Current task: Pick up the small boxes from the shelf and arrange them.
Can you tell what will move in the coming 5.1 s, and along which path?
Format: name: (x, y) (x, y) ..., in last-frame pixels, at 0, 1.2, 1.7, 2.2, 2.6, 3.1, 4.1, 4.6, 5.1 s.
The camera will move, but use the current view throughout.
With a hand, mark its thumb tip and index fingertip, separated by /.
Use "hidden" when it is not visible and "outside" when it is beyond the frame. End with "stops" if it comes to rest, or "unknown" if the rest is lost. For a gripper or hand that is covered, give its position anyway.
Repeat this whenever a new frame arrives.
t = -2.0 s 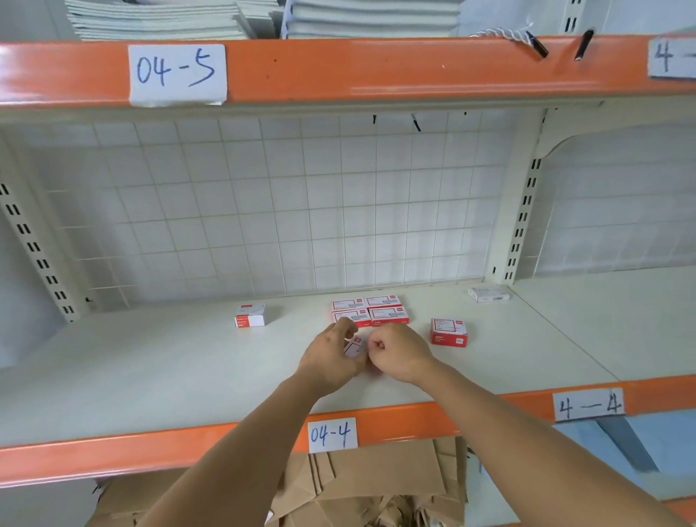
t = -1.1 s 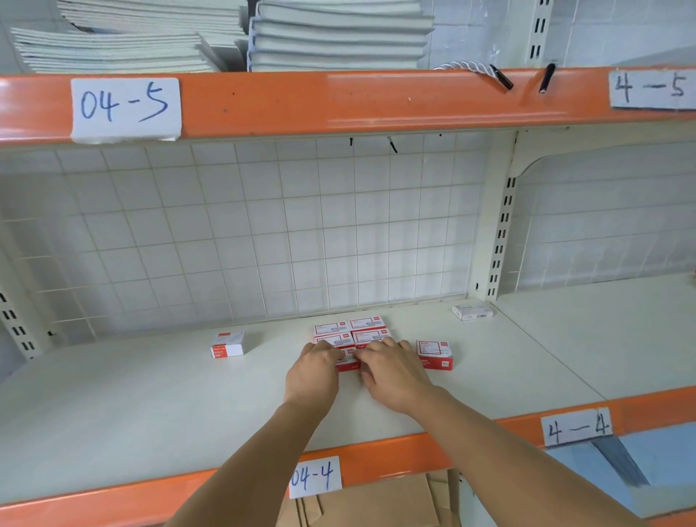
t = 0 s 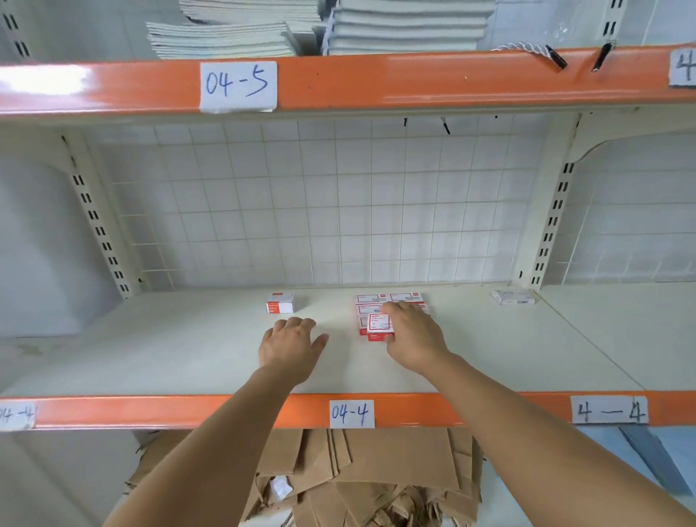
small red box with white top: (380, 327) (194, 304) stops
left hand: (324, 330)/(312, 318) (159, 307)/(157, 298) (163, 296)/(164, 291) (190, 296)/(195, 287) (283, 319)/(291, 308) (504, 402)/(500, 379) outside outside outside
right hand: (389, 330)/(383, 303) (204, 307)/(204, 290) (195, 306)/(199, 289) (216, 306)/(232, 286) (314, 334)/(334, 314) (551, 436)/(578, 414) outside outside outside

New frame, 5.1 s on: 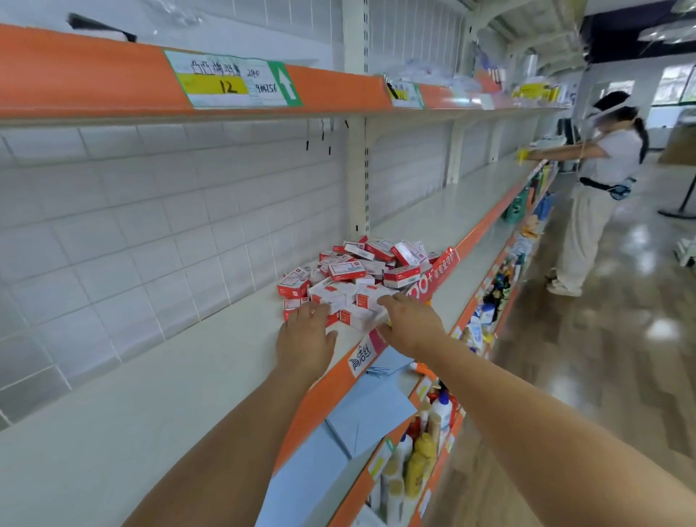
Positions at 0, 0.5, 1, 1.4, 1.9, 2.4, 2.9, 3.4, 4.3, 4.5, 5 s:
small white box with orange patch: (335, 309) (335, 309) (332, 306) (306, 335) (166, 468) hidden hidden hidden hidden hidden hidden
small white box with orange patch: (370, 299) (363, 293) (363, 297) (331, 320) (215, 421) outside hidden hidden hidden hidden hidden
left hand: (334, 324)/(327, 298) (345, 304)/(337, 279) (339, 313)/(328, 284) (319, 343)/(296, 322) (185, 462)/(146, 450) outside unknown
right hand: (378, 319)/(379, 297) (365, 297)/(368, 284) (364, 301)/(363, 280) (336, 325)/(323, 301) (226, 418)/(200, 398) outside unknown

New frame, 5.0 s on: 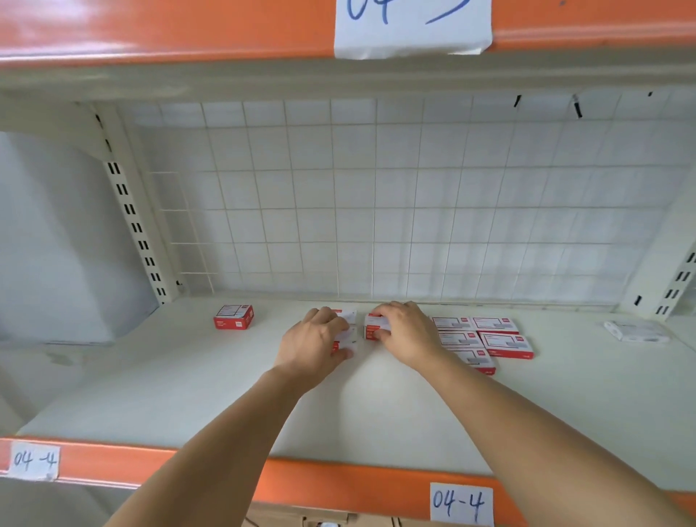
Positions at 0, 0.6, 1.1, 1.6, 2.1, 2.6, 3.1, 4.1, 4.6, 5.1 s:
small white box with orange patch: (344, 339) (338, 333) (328, 335) (346, 344) stops
small white box with orange patch: (376, 327) (371, 324) (360, 322) stops
left hand: (353, 344)/(349, 322) (351, 339)/(341, 303) (341, 337)/(332, 304) (377, 332)/(369, 308) (586, 402)/(569, 368) outside outside outside outside outside
right hand: (379, 325)/(373, 308) (372, 324)/(368, 306) (364, 321)/(357, 305) (395, 332)/(403, 309) (630, 424)/(652, 392) outside outside outside outside outside

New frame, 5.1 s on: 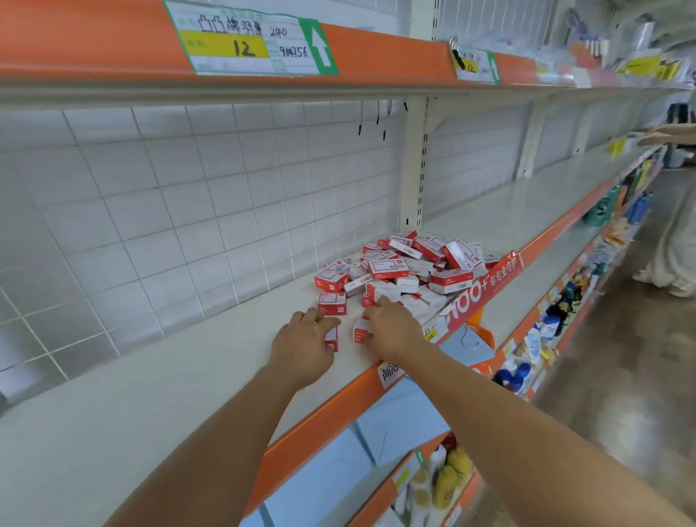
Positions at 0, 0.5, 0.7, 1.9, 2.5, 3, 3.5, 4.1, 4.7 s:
small red box with white top: (331, 338) (293, 349) (259, 360) hidden hidden hidden hidden hidden hidden
small white box with orange patch: (362, 330) (333, 339) (300, 350) hidden hidden hidden hidden hidden hidden
left hand: (326, 339)/(337, 311) (297, 348)/(292, 322) (264, 360)/(253, 332) unknown
right hand: (364, 330)/(364, 310) (341, 338)/(329, 315) (310, 348)/(293, 326) unknown

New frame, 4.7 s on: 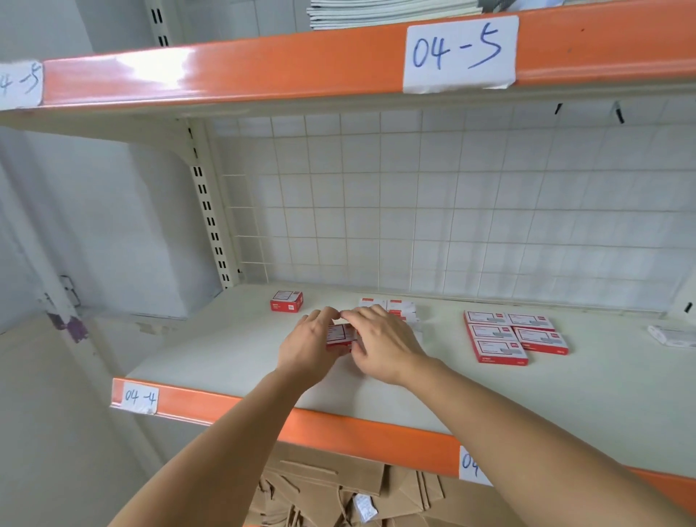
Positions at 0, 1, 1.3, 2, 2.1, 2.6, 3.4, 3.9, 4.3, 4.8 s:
small red box with white top: (286, 301) (327, 297) (323, 307) (309, 307) (308, 306) (302, 303) stops
small red box with white top: (339, 337) (287, 300) (290, 302) (284, 303) (283, 303) (278, 305) stops
left hand: (347, 341)/(337, 316) (295, 303)/(295, 274) (292, 303)/(300, 286) (287, 306)/(294, 286) (287, 306)/(293, 283) (336, 315)/(344, 295) outside outside outside outside
right hand: (353, 337)/(340, 309) (328, 302)/(327, 277) (329, 308)/(324, 287) (316, 304)/(311, 289) (313, 304)/(310, 288) (370, 318)/(375, 301) outside outside outside outside

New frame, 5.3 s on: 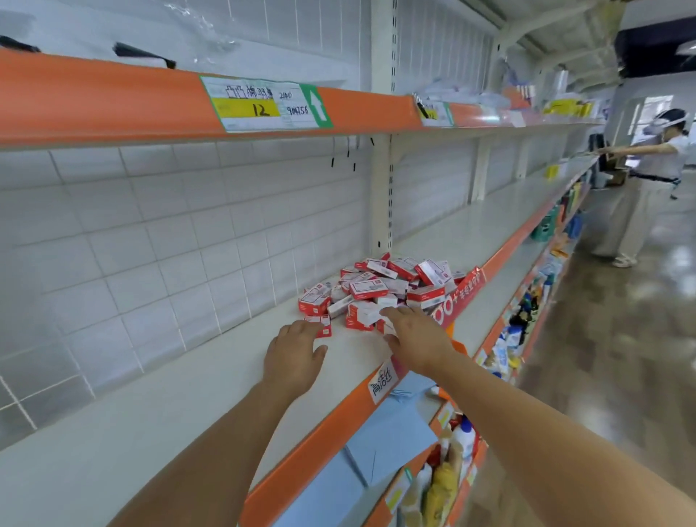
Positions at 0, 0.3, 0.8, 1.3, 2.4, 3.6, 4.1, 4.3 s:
small red box with white top: (314, 303) (314, 303) (320, 303) (301, 305) outside hidden hidden hidden
flat red and white box: (369, 288) (369, 288) (359, 286) (349, 286) (127, 522) hidden hidden hidden
left hand: (324, 340)/(321, 318) (308, 307)/(310, 283) (324, 309)/(322, 285) (312, 307)/(298, 291) outside unknown
right hand: (385, 329)/(381, 306) (373, 294)/(366, 269) (363, 289)/(358, 272) (350, 289)/(344, 270) (158, 503)/(112, 482) unknown

